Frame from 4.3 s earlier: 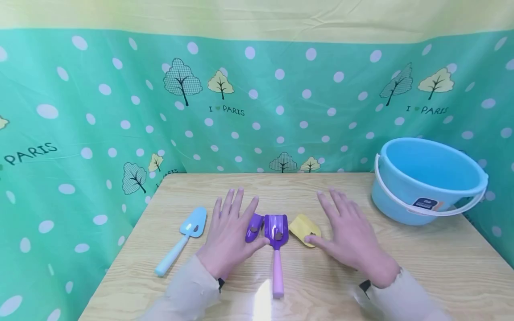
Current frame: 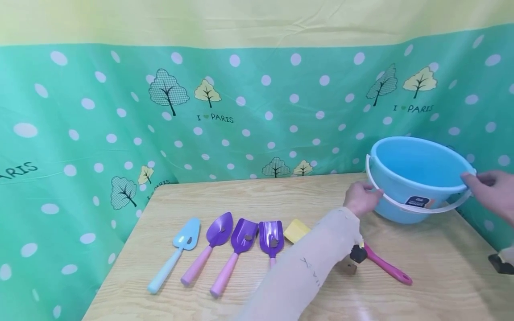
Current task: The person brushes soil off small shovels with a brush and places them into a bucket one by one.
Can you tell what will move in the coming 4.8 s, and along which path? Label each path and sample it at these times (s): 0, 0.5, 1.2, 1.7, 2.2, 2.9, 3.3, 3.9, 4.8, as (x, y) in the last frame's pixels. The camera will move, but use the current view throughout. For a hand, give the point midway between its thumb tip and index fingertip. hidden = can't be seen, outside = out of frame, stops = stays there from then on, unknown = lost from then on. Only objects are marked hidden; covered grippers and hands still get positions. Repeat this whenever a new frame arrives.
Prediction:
light blue plastic bucket: (418, 180) (416, 180) (408, 182) (401, 182) (392, 182) (379, 181) (372, 180) (365, 180) (355, 179)
left hand: (376, 189) (380, 190) (373, 194) (366, 195) (359, 196) (348, 196) (342, 195) (336, 195) (326, 195)

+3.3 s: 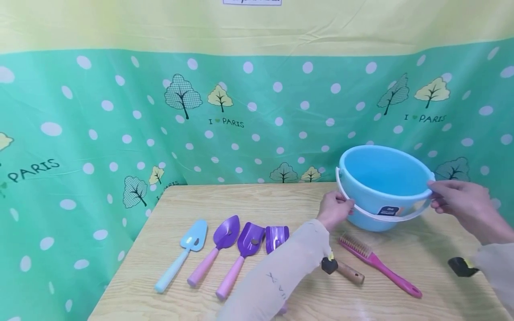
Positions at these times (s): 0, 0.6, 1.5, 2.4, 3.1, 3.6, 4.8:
light blue plastic bucket: (382, 188) (375, 188) (365, 186) (355, 185) (345, 184) (338, 184) (321, 184)
left hand: (351, 202) (344, 202) (335, 201) (325, 201) (315, 200) (307, 198) (289, 198)
right hand: (430, 184) (423, 182) (407, 182) (399, 179) (386, 179) (377, 180) (356, 178)

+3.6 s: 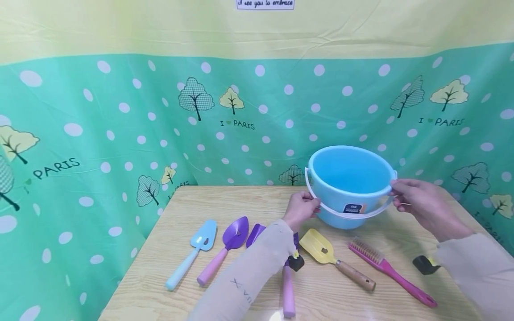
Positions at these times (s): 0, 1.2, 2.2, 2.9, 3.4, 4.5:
light blue plastic bucket: (349, 187) (332, 186) (320, 186) (312, 187) (307, 186) (297, 186)
left hand: (317, 201) (299, 200) (288, 200) (280, 200) (274, 200) (264, 201)
right hand: (390, 184) (368, 181) (355, 181) (346, 181) (339, 182) (328, 181)

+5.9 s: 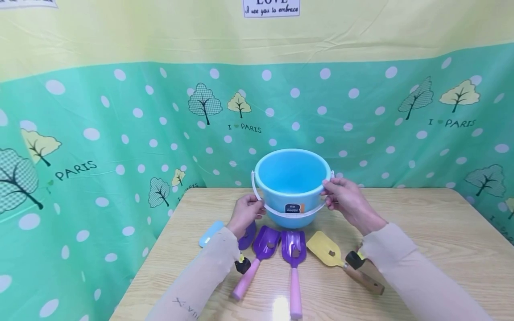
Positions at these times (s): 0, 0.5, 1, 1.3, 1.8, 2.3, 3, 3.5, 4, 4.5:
left hand: (260, 203) (255, 202) (249, 207) (244, 211) (233, 219) (224, 229) (210, 241) (203, 249) (197, 256) (191, 264)
right hand: (322, 183) (328, 183) (339, 188) (343, 195) (354, 205) (360, 215) (375, 231) (385, 245) (392, 256) (395, 278)

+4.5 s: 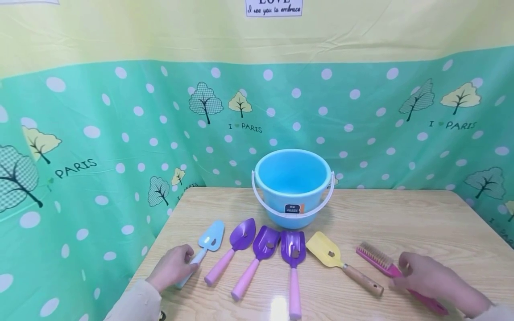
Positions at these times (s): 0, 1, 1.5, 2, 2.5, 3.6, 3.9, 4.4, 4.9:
pink cleaning brush: (395, 272) (395, 271) (393, 261) (387, 254) (379, 246) (349, 245) (334, 246) (312, 242) (292, 236)
right hand: (394, 279) (394, 281) (393, 271) (387, 263) (379, 255) (347, 250) (333, 251) (313, 248) (295, 242)

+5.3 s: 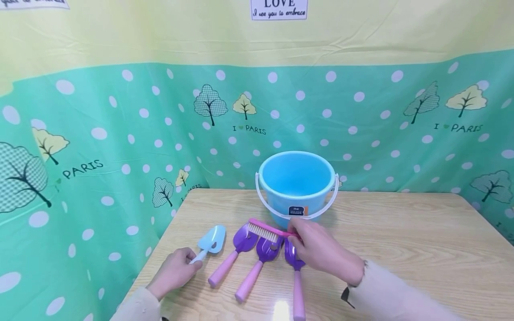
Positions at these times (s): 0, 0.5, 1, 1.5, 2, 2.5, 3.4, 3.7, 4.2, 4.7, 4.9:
pink cleaning brush: (285, 235) (269, 232) (250, 233) (237, 237) (234, 245) (237, 245) (242, 235) (244, 232) (236, 237) (229, 247) (230, 246)
right hand: (287, 240) (269, 237) (248, 237) (236, 241) (232, 249) (235, 249) (240, 239) (242, 236) (233, 241) (227, 252) (228, 252)

